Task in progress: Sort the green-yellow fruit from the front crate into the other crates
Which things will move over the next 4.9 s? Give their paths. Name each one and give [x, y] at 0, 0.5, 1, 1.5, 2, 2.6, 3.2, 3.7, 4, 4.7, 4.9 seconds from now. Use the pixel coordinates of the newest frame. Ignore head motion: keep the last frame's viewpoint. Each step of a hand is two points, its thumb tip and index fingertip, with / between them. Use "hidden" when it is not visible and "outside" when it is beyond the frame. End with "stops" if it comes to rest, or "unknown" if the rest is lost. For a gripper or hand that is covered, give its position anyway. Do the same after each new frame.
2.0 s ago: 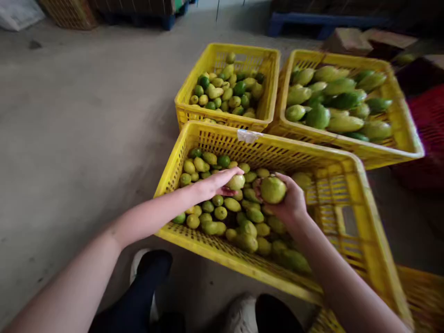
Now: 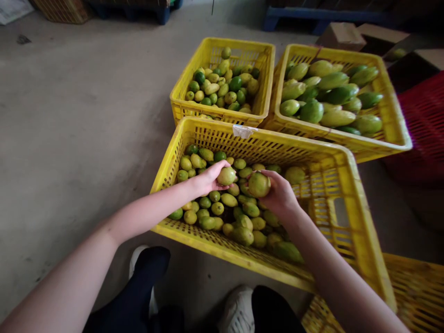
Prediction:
small round green-yellow lemon: [227, 176] [227, 178] [233, 177] [235, 170] [240, 170] [232, 166] [237, 165] [241, 172] [234, 162] [241, 161] [243, 163]
large oval yellow-green lemon: [259, 185] [258, 183] [255, 180] [255, 184] [259, 183] [265, 185] [260, 181] [260, 180] [262, 177] [259, 174] [263, 170]
left hand: [229, 166]/[234, 171] [229, 168]/[233, 173] [231, 172]/[239, 176] [233, 161]/[244, 165] [247, 160]/[250, 165] [232, 156]/[243, 166] [234, 155]/[242, 163] [250, 164]/[243, 167] [234, 150]/[243, 164] [252, 166]/[240, 154] [254, 175]/[245, 155]
right hand: [258, 171]/[257, 171] [262, 173]/[256, 169] [262, 179]/[254, 168] [254, 174]/[250, 178] [258, 173]/[254, 175] [263, 171]/[264, 175] [262, 170]/[255, 173] [261, 170]/[257, 173] [262, 171]/[259, 172] [261, 168]/[262, 162] [253, 175]/[265, 161]

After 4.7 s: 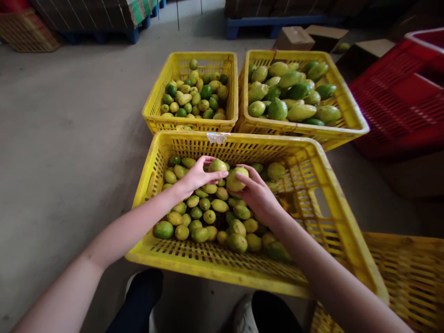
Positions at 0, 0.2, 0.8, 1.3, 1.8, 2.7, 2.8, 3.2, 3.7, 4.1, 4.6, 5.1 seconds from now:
small round green-yellow lemon: [218, 168] [219, 170] [220, 174] [220, 176] [222, 184] [213, 174] [211, 174] [208, 169] [215, 166] [219, 169] [211, 171] [217, 172]
large oval yellow-green lemon: [237, 179] [239, 175] [237, 177] [238, 178] [237, 182] [243, 185] [245, 186] [243, 182] [241, 175] [243, 177] [242, 183] [241, 177]
left hand: [228, 172]/[217, 162] [231, 182]/[220, 162] [229, 185]/[222, 166] [229, 186]/[223, 168] [226, 196]/[226, 178] [219, 160]/[221, 170] [212, 162]/[220, 170] [205, 161]/[215, 163] [228, 174]/[217, 158] [231, 176]/[218, 161] [206, 161]/[219, 173] [227, 182]/[217, 166]
right hand: [236, 173]/[238, 167] [230, 181]/[240, 165] [228, 185]/[239, 171] [230, 185]/[238, 172] [233, 185]/[237, 174] [245, 170]/[241, 172] [244, 170]/[238, 174] [244, 172]/[238, 175] [232, 183]/[244, 168] [233, 184]/[247, 171] [241, 170]/[236, 179] [233, 185]/[244, 168]

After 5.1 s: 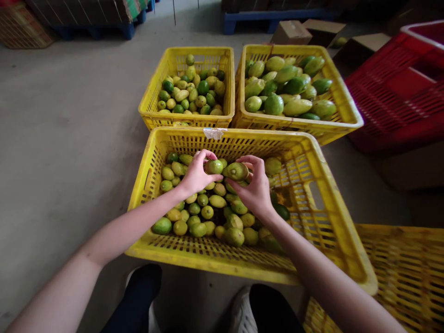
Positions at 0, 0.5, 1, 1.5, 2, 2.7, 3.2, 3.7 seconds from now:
large oval yellow-green lemon: [237, 171] [235, 173] [236, 174] [240, 178] [243, 180] [258, 176] [303, 154] hidden
left hand: [223, 177]/[214, 161] [219, 162]/[214, 157] [207, 157]/[218, 160] [209, 151]/[217, 159] [218, 163]/[222, 167] [201, 99]/[193, 94] [193, 150]/[195, 130] [194, 148]/[194, 130]
right hand: [229, 179]/[240, 162] [239, 173]/[237, 164] [240, 168]/[234, 166] [243, 162]/[234, 169] [241, 166]/[237, 170] [255, 161]/[250, 164] [295, 148]/[305, 141] unknown

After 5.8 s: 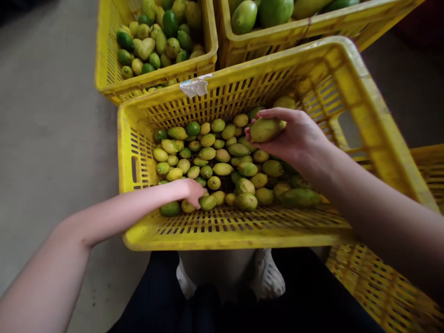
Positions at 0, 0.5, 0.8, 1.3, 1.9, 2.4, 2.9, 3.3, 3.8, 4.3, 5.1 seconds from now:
oval yellowish lemon: [266, 130] [250, 142] [254, 136] [238, 135] [242, 125] [241, 118] [242, 113] [239, 113] [239, 114] [235, 119] [242, 127]
yellow lemon with green streaks: [207, 202] [208, 198] [221, 144] [211, 132] [215, 127] [214, 119] [215, 117] [212, 117] [212, 118] [210, 120] [207, 131]
left hand: [201, 209]/[202, 197] [222, 200]/[210, 192] [223, 128]/[231, 140] [225, 144]/[218, 123] [223, 138]/[218, 117] [211, 120]/[210, 110] [204, 118]/[208, 110] [208, 118]/[213, 111] [203, 119]/[206, 112] [210, 121]/[211, 114] [205, 117]/[218, 121]
right hand: [258, 116]/[265, 113] [238, 126]/[246, 125] [243, 126]/[248, 126] [229, 148]/[229, 126] [230, 138]/[243, 118] [245, 118]/[247, 109] [250, 113]/[251, 105] [248, 115]/[253, 109] [252, 114]/[251, 107] [248, 115]/[251, 111] [237, 121]/[232, 121]

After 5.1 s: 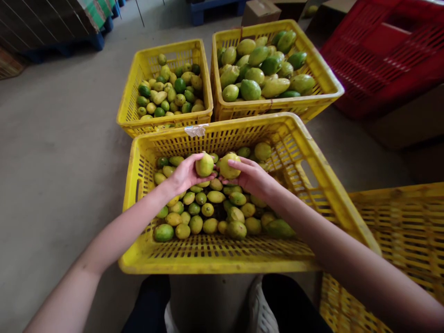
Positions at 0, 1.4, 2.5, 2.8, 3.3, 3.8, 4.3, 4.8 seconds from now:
oval yellowish lemon: [230, 166] [250, 171] [239, 167] [238, 169] [236, 172] [233, 171] [227, 166] [228, 162]
yellow lemon with green streaks: [204, 165] [200, 177] [198, 172] [198, 172] [200, 175] [204, 177] [205, 161] [201, 158]
left hand: [203, 154]/[213, 158] [207, 164]/[210, 170] [195, 164]/[204, 164] [194, 163]/[203, 163] [198, 165]/[205, 166] [202, 169]/[208, 168] [212, 174]/[205, 153] [196, 151]/[209, 147]
right hand: [226, 161]/[223, 160] [245, 156]/[242, 160] [241, 157]/[239, 156] [239, 158]/[238, 158] [236, 162]/[236, 162] [233, 163]/[233, 162] [221, 178]/[228, 158] [231, 161]/[232, 158]

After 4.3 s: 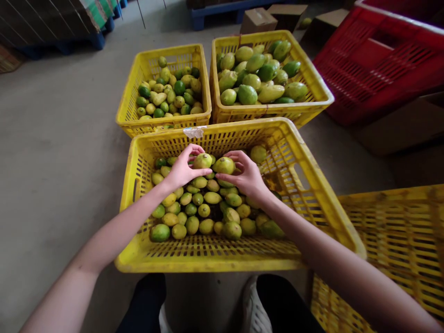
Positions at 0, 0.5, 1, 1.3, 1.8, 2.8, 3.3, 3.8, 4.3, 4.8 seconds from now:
oval yellowish lemon: [224, 166] [225, 163] [231, 168] [235, 169] [235, 171] [229, 163] [226, 168] [220, 146] hidden hidden
yellow lemon with green streaks: [203, 162] [199, 158] [194, 161] [195, 164] [192, 165] [204, 162] [202, 160] [195, 165] [195, 168] [220, 179]
left hand: [209, 174]/[203, 154] [194, 151]/[207, 148] [194, 147]/[205, 154] [194, 153]/[207, 153] [195, 153]/[201, 156] [213, 170]/[204, 155] [200, 154]/[206, 152] [195, 155]/[199, 158] [197, 159]/[199, 163] [229, 180]/[226, 172]
right hand: [218, 179]/[225, 159] [228, 162]/[229, 159] [234, 159]/[225, 161] [237, 159]/[230, 160] [233, 154]/[229, 162] [221, 171]/[231, 156] [229, 162]/[219, 154] [213, 137]/[212, 139] [203, 131]/[204, 131] [242, 181]/[237, 178]

